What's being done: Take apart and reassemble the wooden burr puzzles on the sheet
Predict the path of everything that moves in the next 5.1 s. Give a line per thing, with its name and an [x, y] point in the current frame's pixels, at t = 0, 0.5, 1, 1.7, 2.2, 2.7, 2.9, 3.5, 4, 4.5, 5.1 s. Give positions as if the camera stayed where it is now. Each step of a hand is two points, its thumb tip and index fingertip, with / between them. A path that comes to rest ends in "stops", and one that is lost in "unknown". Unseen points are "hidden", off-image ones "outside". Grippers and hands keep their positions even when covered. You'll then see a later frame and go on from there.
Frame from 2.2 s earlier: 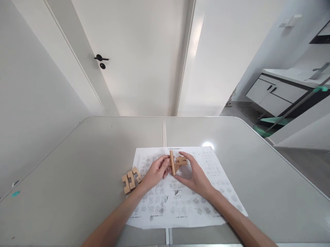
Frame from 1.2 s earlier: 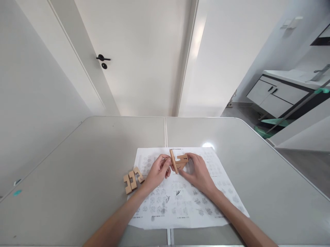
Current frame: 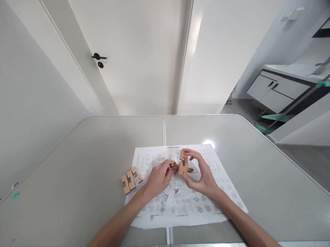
darker flat-slat wooden burr puzzle: [177, 168] [178, 168] [184, 169] [185, 169] [181, 170] [180, 168] [179, 168] [177, 169] [177, 168] [177, 169] [180, 167]
left hand: [173, 168]/[177, 169] [174, 166]/[176, 168] [174, 165]/[175, 166] [175, 166]/[174, 170] [174, 165]/[174, 170] [172, 164]/[175, 163] [182, 180]/[175, 158] [180, 176]/[176, 158] [180, 179]/[177, 160] [173, 165]/[176, 164] [173, 163]/[174, 164]
right hand: [184, 175]/[185, 156] [185, 178]/[184, 158] [181, 178]/[182, 158] [183, 177]/[182, 157] [183, 176]/[180, 159] [183, 166]/[179, 160] [184, 163]/[180, 160] [181, 169]/[179, 161] [181, 173]/[180, 163] [180, 175]/[180, 165] [178, 176]/[178, 161]

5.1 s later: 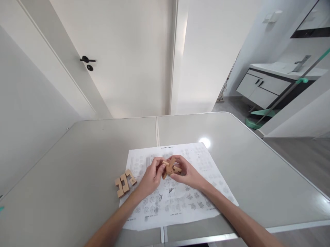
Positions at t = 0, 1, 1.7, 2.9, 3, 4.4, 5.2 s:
darker flat-slat wooden burr puzzle: [171, 167] [173, 163] [202, 151] [205, 150] stops
small light wooden burr puzzle: [125, 183] [125, 183] [125, 183] [126, 181] [125, 180] [160, 170] [155, 167]
light notched wooden block: [131, 177] [131, 177] [131, 177] [130, 177] [130, 177] [164, 169] [165, 164]
left hand: [164, 164]/[166, 165] [160, 160]/[160, 157] [161, 163]/[161, 159] [133, 186]/[129, 170] [133, 187]/[127, 169] [166, 179]/[166, 160] [156, 180]/[155, 161]
right hand: [170, 176]/[169, 161] [171, 172]/[174, 159] [200, 156]/[209, 147] [213, 197]/[208, 198] [214, 199]/[208, 200] [180, 171]/[177, 169] [164, 173]/[161, 157]

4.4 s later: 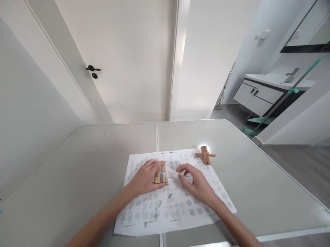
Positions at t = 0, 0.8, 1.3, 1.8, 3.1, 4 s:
small light wooden burr puzzle: [160, 175] [155, 171] [150, 156] [154, 160] [160, 168] [162, 169]
light notched wooden block: [164, 174] [165, 169] [167, 162] [164, 164] [163, 168] [164, 169]
left hand: [166, 184]/[166, 165] [157, 184]/[156, 165] [142, 153]/[152, 152] [151, 157]/[157, 161] [157, 162]/[161, 166] [158, 163]/[165, 165]
right hand: [180, 175]/[178, 173] [165, 178]/[162, 161] [166, 167]/[167, 154] [164, 171]/[163, 156] [162, 174]/[162, 158] [161, 174]/[162, 159]

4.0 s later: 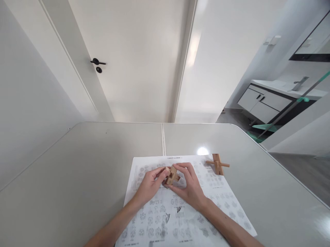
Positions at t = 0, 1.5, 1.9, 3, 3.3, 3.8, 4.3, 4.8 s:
small light wooden burr puzzle: [171, 176] [171, 173] [166, 169] [168, 173] [168, 172] [168, 175] [167, 176] [167, 179]
left hand: [169, 170]/[175, 172] [168, 170]/[170, 177] [161, 162]/[164, 170] [163, 168]/[165, 166] [165, 172]/[168, 164] [172, 183]/[170, 165] [174, 184]/[171, 167] [172, 187]/[171, 165]
right hand: [170, 182]/[173, 166] [168, 182]/[173, 162] [167, 184]/[172, 162] [177, 171]/[170, 169] [174, 173]/[168, 168] stops

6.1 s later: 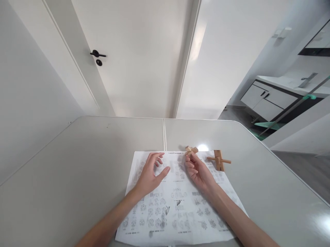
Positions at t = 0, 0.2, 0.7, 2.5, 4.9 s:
small light wooden burr puzzle: [191, 151] [199, 151] stops
left hand: [167, 167]/[165, 156] [167, 167]/[166, 159] [167, 165]/[168, 163] unknown
right hand: [190, 152]/[192, 157] [197, 150]/[196, 156] [187, 154]/[186, 163] [170, 176]/[175, 185] [172, 174]/[176, 182]

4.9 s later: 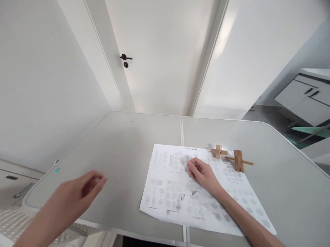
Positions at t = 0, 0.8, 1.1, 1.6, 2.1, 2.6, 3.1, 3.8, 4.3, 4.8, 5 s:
darker flat-slat wooden burr puzzle: [239, 161] [239, 161] [239, 161] [239, 161] [239, 161] [239, 154] [245, 151] [193, 164] [186, 158] stops
right hand: [188, 162]/[191, 170] [219, 144]/[209, 154] [226, 144]/[216, 154] [221, 144]/[217, 152] [226, 146]/[222, 156] [242, 149]/[236, 159] [232, 144]/[226, 156] [194, 173]/[199, 176] [191, 164]/[187, 158] [196, 160]/[193, 158] [196, 160]/[193, 158]

